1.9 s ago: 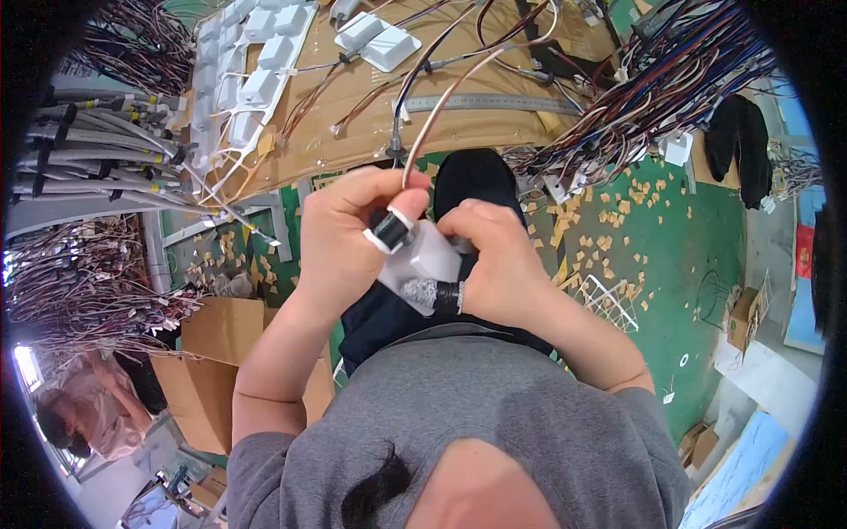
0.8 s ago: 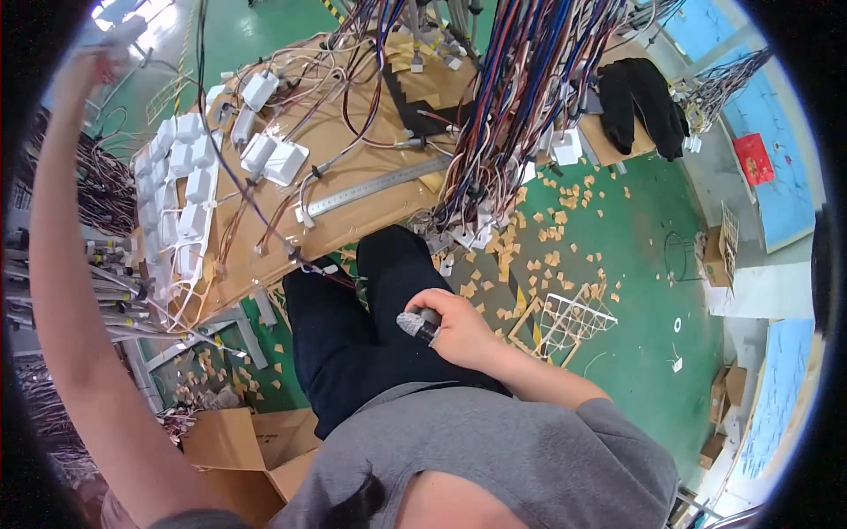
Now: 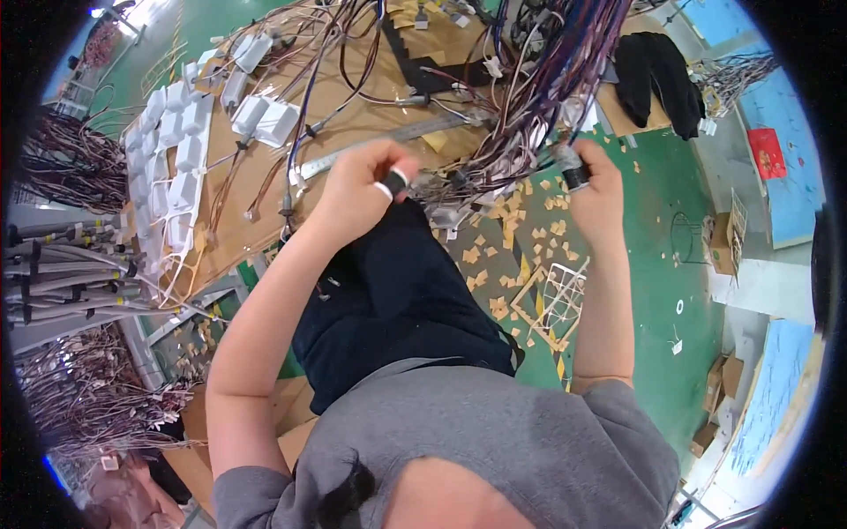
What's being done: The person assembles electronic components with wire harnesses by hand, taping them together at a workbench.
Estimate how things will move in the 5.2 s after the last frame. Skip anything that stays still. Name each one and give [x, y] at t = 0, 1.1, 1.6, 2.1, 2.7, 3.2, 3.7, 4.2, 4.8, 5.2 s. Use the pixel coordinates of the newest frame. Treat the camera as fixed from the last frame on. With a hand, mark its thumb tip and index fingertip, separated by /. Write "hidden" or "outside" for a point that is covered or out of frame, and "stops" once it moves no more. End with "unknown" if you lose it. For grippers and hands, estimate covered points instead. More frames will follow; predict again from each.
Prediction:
wire harness with white, tan-rimmed plastic housing: hidden hidden [347, 271] [350, 246] [353, 223] [218, 315] [285, 390] [337, 342] [318, 327] [307, 320]
left hand: [417, 151]/[413, 150] [355, 157]/[361, 171] unknown
right hand: [563, 155]/[562, 150] [530, 212]/[524, 188] [300, 198]/[294, 190] outside [429, 190]/[419, 164] [520, 201]/[514, 188] [360, 421]/[302, 356] [335, 344]/[337, 323] [342, 357]/[331, 307] [315, 352]/[325, 303]

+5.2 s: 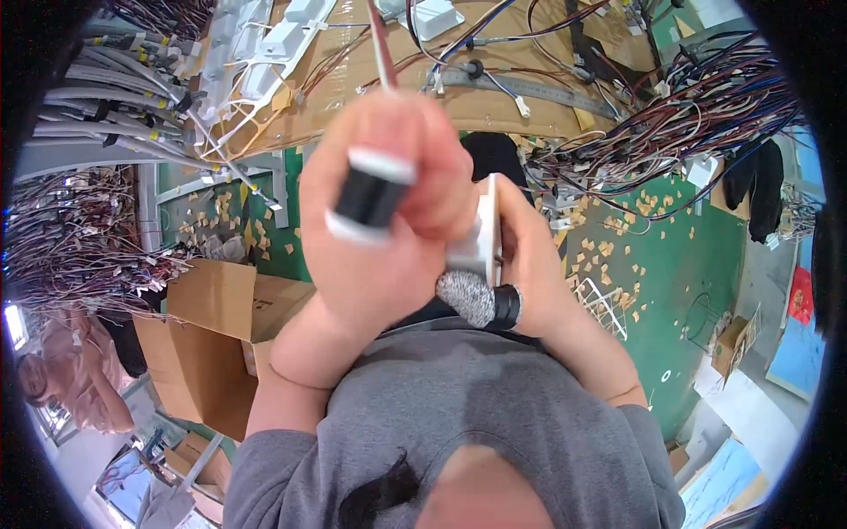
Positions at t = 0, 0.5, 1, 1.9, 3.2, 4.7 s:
wire harness with white, tan-rimmed plastic housing: [476, 238] [503, 232] [495, 245] [500, 228] [528, 221] [495, 211]
roll of gray tape: hidden hidden hidden hidden [553, 158] [528, 163]
left hand: [384, 103]/[411, 167] [340, 124]/[407, 169] [363, 63]/[393, 165] [324, 84]/[364, 210] [506, 227]/[498, 174] [482, 175]/[473, 173]
right hand: [432, 276]/[458, 223] [442, 280]/[448, 212] [454, 263]/[490, 216] [453, 253]/[482, 207] [491, 223]/[555, 175] [490, 228]/[522, 183]

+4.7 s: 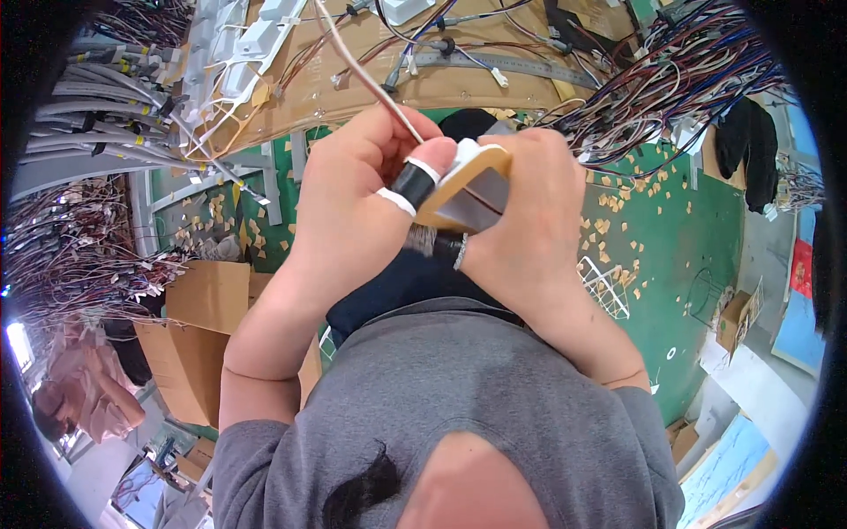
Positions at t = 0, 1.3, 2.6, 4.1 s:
wire harness with white, tan-rimmed plastic housing: [466, 183] [453, 145] [430, 314] [417, 316]
left hand: [447, 145]/[438, 145] [448, 154]/[435, 143] [441, 282]/[434, 276] [413, 292]/[409, 302]
right hand: [466, 203]/[492, 152] [451, 207]/[465, 150] [498, 289]/[463, 271] [482, 284]/[458, 269]

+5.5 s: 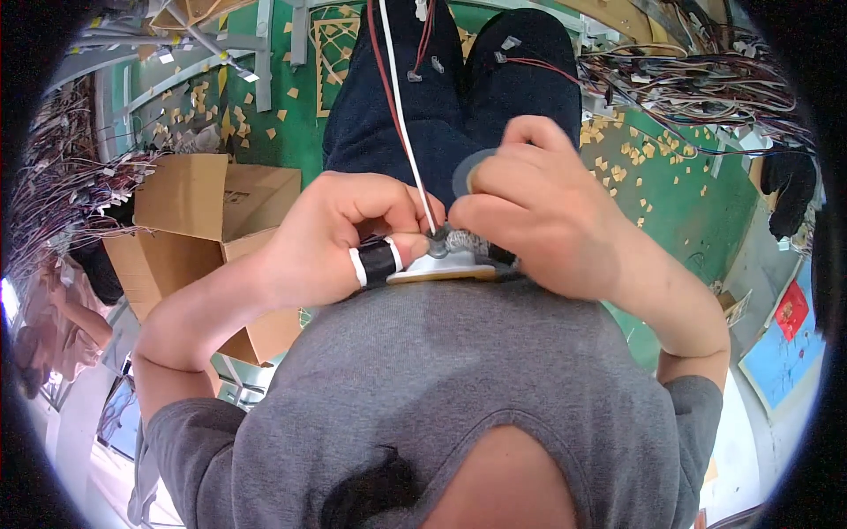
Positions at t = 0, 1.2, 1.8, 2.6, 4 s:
wire harness with white, tan-rimmed plastic housing: [443, 267] [732, 246] [750, 209] [698, 249] [622, 142]
roll of gray tape: [476, 176] [630, 160] [650, 121] [570, 162] [511, 91]
left hand: [421, 254]/[398, 255] [683, 244]/[685, 178] [714, 241]/[710, 134] [643, 206]/[643, 159] [537, 133]/[573, 106]
right hand: [502, 226]/[467, 216] [645, 272]/[741, 152] [687, 297]/[697, 99] [695, 297]/[662, 117] [582, 167]/[650, 97]

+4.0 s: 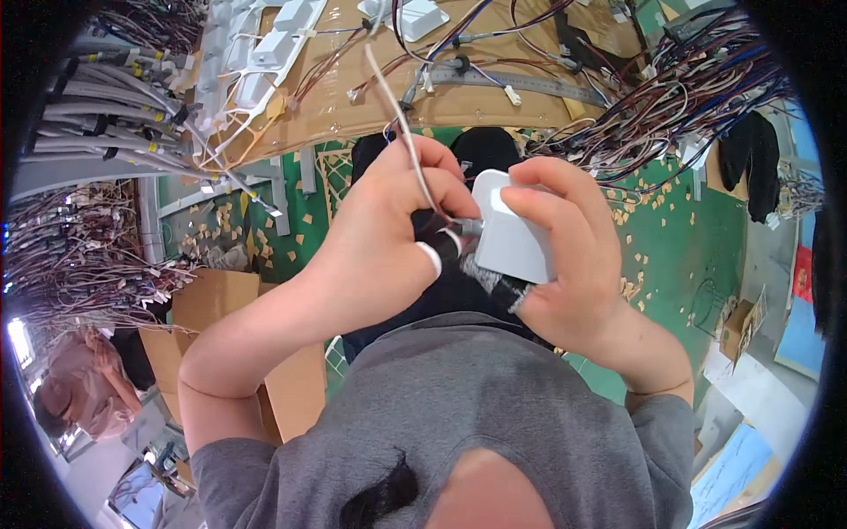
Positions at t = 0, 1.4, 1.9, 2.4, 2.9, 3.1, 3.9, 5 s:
wire harness with white, tan-rimmed plastic housing: [511, 231] [554, 195] [523, 211] [529, 267] [537, 283] [527, 289] [511, 256] [536, 253]
roll of gray tape: [430, 225] [492, 222] [540, 184] [505, 194] [476, 202] [448, 210] hidden [432, 282]
left hand: [454, 246]/[469, 222] [508, 208]/[507, 196] [473, 188]/[505, 193] [482, 273]/[511, 200] [469, 266]/[499, 244] [460, 281]/[473, 254] [474, 285]/[461, 255] [446, 323]/[467, 243]
right hand: [497, 257]/[509, 197] [551, 208]/[561, 172] [501, 217]/[524, 165] [540, 244]/[487, 258] [540, 280]/[497, 255] [519, 291]/[493, 258] [524, 279]/[526, 218] [513, 288]/[519, 217]

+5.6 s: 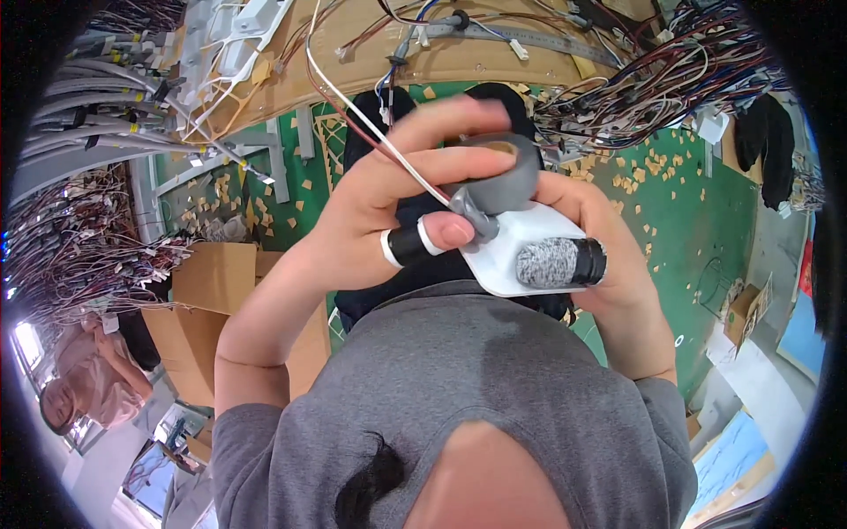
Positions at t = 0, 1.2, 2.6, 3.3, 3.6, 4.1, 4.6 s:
wire harness with white, tan-rimmed plastic housing: [520, 251] [511, 219] [506, 244] [477, 209] [448, 210] [422, 229] [442, 274]
roll of gray tape: [495, 172] [413, 189] [427, 191] [454, 141] [432, 142] [413, 143] [445, 186]
left hand: [468, 224]/[469, 124] [433, 248]/[421, 115] [443, 229]/[445, 116] [358, 155]/[403, 174] [401, 160]/[398, 172] [384, 141]/[390, 177] [445, 201]/[413, 224]
right hand: [517, 245]/[479, 196] [489, 246]/[488, 184] [490, 261]/[480, 209] [462, 217]/[460, 179] [443, 210]/[431, 176] [459, 205]/[449, 169] [460, 206]/[439, 190]

